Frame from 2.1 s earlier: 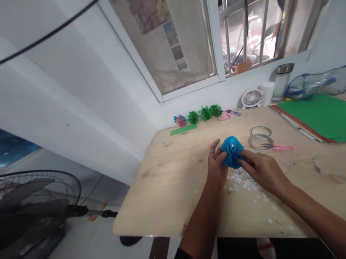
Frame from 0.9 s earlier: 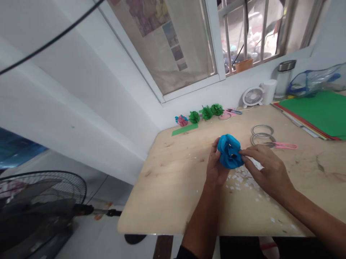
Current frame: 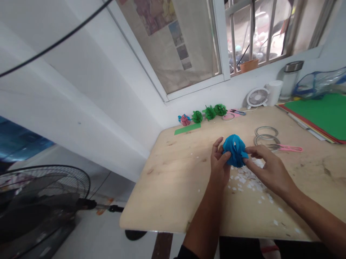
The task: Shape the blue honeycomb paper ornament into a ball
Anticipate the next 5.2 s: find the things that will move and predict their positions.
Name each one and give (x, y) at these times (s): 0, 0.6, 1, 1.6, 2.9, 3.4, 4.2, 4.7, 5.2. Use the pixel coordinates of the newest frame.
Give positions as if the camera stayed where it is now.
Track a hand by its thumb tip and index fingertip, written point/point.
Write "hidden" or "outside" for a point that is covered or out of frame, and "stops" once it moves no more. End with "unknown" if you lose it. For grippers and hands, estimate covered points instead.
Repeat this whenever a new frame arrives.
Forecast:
left hand: (230, 152)/(222, 140) (235, 152)/(223, 140) (225, 150)/(220, 140) (222, 149)/(220, 140) (226, 149)/(220, 140) (227, 150)/(221, 140) (230, 151)/(224, 141) (230, 151)/(224, 143) (226, 149)/(224, 142)
right hand: (245, 158)/(243, 154) (245, 157)/(241, 153) (242, 154)/(238, 150) (242, 154)/(238, 149) (244, 157)/(241, 158) (246, 157)/(246, 162) (248, 155)/(250, 163) (245, 157)/(246, 161) (245, 154)/(241, 153)

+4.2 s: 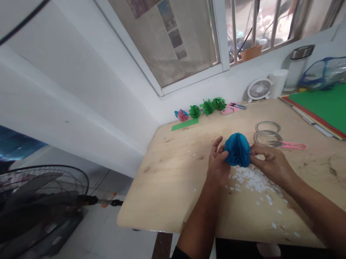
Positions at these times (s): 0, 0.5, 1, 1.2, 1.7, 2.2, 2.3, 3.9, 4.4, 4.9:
blue honeycomb paper ornament: (237, 150) (236, 150) (233, 149) (232, 150) (234, 150) (240, 148) (241, 149) (250, 149) (256, 149) (252, 152)
left hand: (228, 151)/(222, 139) (228, 151)/(222, 141) (223, 148)/(222, 140) (222, 148)/(221, 140) (225, 150)/(220, 139) (222, 150)/(220, 139) (221, 150)/(220, 139) (234, 153)/(239, 154) (236, 159)/(236, 147) (230, 152)/(233, 155)
right hand: (247, 156)/(249, 164) (244, 157)/(245, 162) (244, 155)/(240, 152) (246, 152)/(241, 152) (245, 156)/(243, 158) (247, 155)/(249, 157) (251, 154)/(249, 153) (253, 146)/(241, 141) (257, 145)/(248, 144) (255, 144)/(246, 144)

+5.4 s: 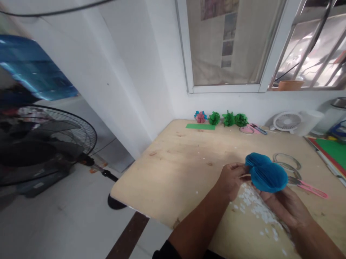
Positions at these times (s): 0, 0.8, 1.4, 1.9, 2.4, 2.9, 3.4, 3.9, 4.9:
blue honeycomb paper ornament: (266, 173) (248, 169) (245, 167) stops
pink thread snips: (309, 188) (309, 188) (309, 188) (309, 188) (309, 188) (309, 188) (309, 188) (309, 188) (321, 182)
left hand: (251, 166)/(248, 170) (238, 163)/(239, 167) (236, 165)/(239, 167) (236, 165)/(239, 167) (237, 164)/(240, 168) (235, 168)/(238, 159) (235, 170)/(240, 162) stops
right hand: (272, 172)/(260, 165) (263, 173)/(260, 169) (255, 178)/(252, 175) (251, 179)/(246, 173) (252, 180)/(246, 174) (252, 179)/(248, 173) (258, 177)/(252, 174) (310, 173)/(305, 169) (314, 177)/(313, 177)

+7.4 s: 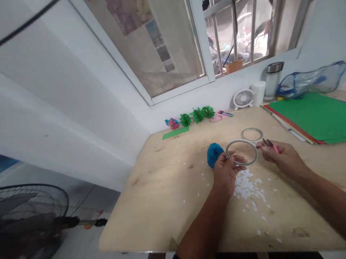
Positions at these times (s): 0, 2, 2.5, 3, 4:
thin roll of white tape: (242, 153) (249, 161) stops
left hand: (236, 155)/(232, 155) (240, 165)/(239, 150) stops
right hand: (257, 148)/(256, 150) (265, 140)/(263, 150) (259, 152)/(255, 150) (259, 153)/(257, 151) unknown

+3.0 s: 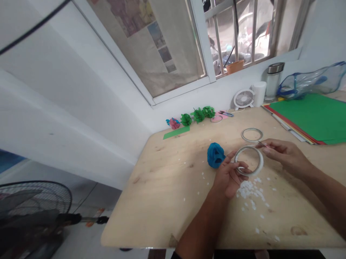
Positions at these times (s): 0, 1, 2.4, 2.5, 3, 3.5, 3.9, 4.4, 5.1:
pink thread snips: (269, 146) hidden (268, 147) (264, 149) (253, 159) (252, 160) (253, 157) (248, 158) (249, 159)
thin roll of white tape: (249, 161) (250, 161) (259, 157) stops
left hand: (241, 165)/(239, 151) (241, 164)/(240, 151) (248, 156)/(252, 149) (247, 157)/(250, 154) (245, 160)/(246, 160) (241, 161)/(243, 163) (236, 156)/(235, 158) (239, 154)/(236, 159) (241, 154)/(239, 160)

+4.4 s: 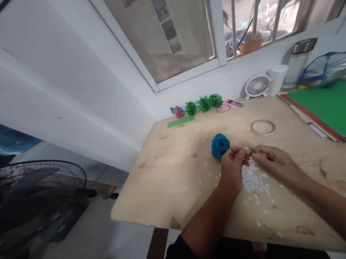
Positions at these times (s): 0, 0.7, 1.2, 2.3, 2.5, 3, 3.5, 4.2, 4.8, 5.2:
pink thread snips: (257, 153) (258, 154) (258, 155) (260, 155) (260, 155) (258, 154) (259, 159) (267, 150) (269, 148) (272, 157)
right hand: (251, 154)/(253, 163) (249, 157)/(254, 165) (248, 157)/(258, 166) (248, 157)/(256, 165) (248, 157)/(255, 166) (248, 157)/(258, 164) (250, 160)/(253, 160) (260, 153)/(263, 152) (266, 149)/(270, 150) (254, 154)/(255, 158)

